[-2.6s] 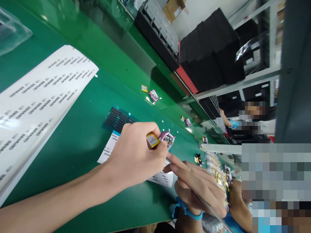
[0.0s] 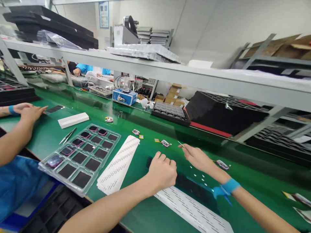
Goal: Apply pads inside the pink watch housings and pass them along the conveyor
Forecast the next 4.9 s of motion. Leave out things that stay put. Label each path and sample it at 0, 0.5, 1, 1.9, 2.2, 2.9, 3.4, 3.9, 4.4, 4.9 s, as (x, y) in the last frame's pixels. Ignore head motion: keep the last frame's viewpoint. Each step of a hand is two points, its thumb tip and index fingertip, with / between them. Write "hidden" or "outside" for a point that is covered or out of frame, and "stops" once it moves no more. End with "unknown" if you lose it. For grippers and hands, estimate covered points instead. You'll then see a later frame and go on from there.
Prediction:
metal tweezers: (184, 147) (168, 142) (177, 158) (215, 227) outside (218, 214) (222, 216) (211, 194) (213, 213) (206, 221)
pink watch housing with battery: (165, 143) (168, 145) (192, 191) (192, 193) (194, 195) (198, 202) (196, 197) stops
left hand: (174, 169)/(172, 169) (175, 169)/(171, 159) (197, 195)/(195, 187) (192, 194)/(193, 197) (192, 197)/(194, 198) (200, 202)/(201, 206) (199, 196)/(198, 198) (195, 199)/(195, 195) (197, 197)/(193, 192) (194, 202)/(192, 197)
right hand: (182, 149)/(177, 150) (166, 144)/(170, 147) (195, 198)/(189, 186) (204, 206)/(198, 198) (209, 214)/(198, 202) (209, 198)/(202, 194) (204, 196)/(201, 194) (221, 192)/(208, 177) (218, 202)/(201, 193) (211, 212)/(198, 190)

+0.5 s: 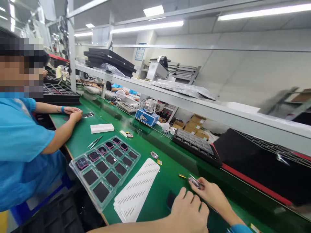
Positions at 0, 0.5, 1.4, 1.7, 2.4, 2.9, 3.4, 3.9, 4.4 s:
metal tweezers: (194, 179) (208, 206) outside outside outside outside outside outside outside
pink watch housing with battery: (195, 183) outside outside outside outside outside outside outside outside
left hand: (206, 221)/(200, 204) outside outside outside outside outside outside outside outside
right hand: (192, 181)/(197, 187) outside outside outside outside outside outside outside outside

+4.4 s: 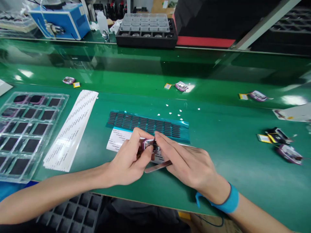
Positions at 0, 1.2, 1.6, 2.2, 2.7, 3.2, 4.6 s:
metal tweezers: (158, 166) (269, 165) (228, 148) (227, 149) (235, 124) (190, 133) (202, 126)
pink watch housing with battery: (149, 146) (163, 162) (160, 157) (159, 155) (149, 138) (155, 142) (164, 143)
small white adhesive pad: hidden hidden hidden hidden (173, 129) (150, 141) hidden
left hand: (152, 147)/(150, 142) (161, 160)/(164, 160) (158, 156)/(165, 152) (156, 153)/(166, 150) (156, 139)/(158, 133) (160, 152)/(163, 133) (160, 141)/(169, 141)
right hand: (170, 152)/(152, 136) (255, 147)/(215, 165) (221, 139)/(204, 148) (221, 143)/(207, 156) (213, 119)/(197, 128) (175, 129)/(165, 137) (196, 124)/(185, 125)

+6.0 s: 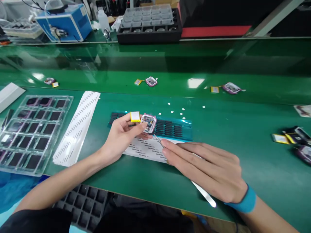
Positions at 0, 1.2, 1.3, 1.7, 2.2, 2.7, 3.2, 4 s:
metal tweezers: (192, 181) (176, 189) (176, 189) (177, 179) (184, 175) (188, 174) (186, 176) (181, 150)
pink watch housing with battery: (148, 124) (148, 130) (148, 130) (150, 126) (149, 125) (148, 120) (98, 82) (98, 82)
pink watch housing with battery: (151, 82) (151, 82) (151, 82) (151, 82) (151, 82) (151, 82) (151, 82) (165, 147)
left hand: (150, 123)/(145, 124) (150, 132)/(139, 134) (150, 134)/(139, 135) (152, 130)/(146, 125) (153, 129)/(145, 125) (151, 118)/(144, 111) (131, 74)/(127, 76) (168, 144)/(165, 137)
right hand: (176, 156)/(162, 153) (166, 170)/(153, 158) (166, 170)/(153, 158) (166, 163)/(154, 151) (169, 156)/(157, 148) (171, 152)/(161, 145) (173, 158)/(156, 149) (174, 147)/(168, 142)

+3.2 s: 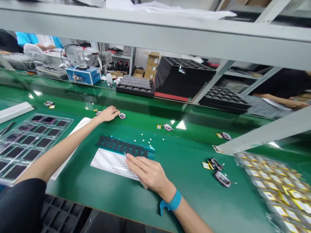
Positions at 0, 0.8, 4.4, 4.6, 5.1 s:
metal tweezers: (141, 180) (141, 163) (143, 173) (130, 167) (137, 175)
pink watch housing with battery: (122, 116) (128, 156) (130, 154) (123, 152) (129, 155)
left hand: (121, 111)/(118, 112) (134, 158)/(134, 155) (138, 161)/(131, 158) (124, 154)/(120, 151) (129, 162)/(129, 158)
right hand: (134, 167)/(126, 161) (137, 161)/(134, 157) (146, 168)/(138, 158) (133, 157)/(124, 150) (139, 165)/(131, 154)

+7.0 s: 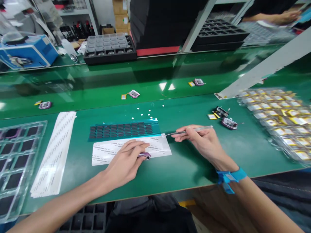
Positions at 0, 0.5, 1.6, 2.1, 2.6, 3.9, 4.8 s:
metal tweezers: (189, 131) (153, 125) (168, 124) (165, 121) (168, 119) (152, 157) (149, 160)
pink watch housing with battery: (144, 155) (133, 141) (135, 145) (145, 140) (145, 139) (116, 128) (121, 131)
left hand: (142, 156)/(150, 151) (138, 148)/(138, 132) (134, 145)/(140, 137) (141, 140)/(146, 140) (141, 138)/(146, 139) (120, 127)/(115, 133) (125, 131)/(120, 135)
right hand: (182, 128)/(174, 133) (143, 123)/(142, 135) (157, 122)/(150, 129) (162, 119)/(159, 129) (161, 120)/(157, 127) (144, 150)/(129, 149) (141, 150)/(128, 148)

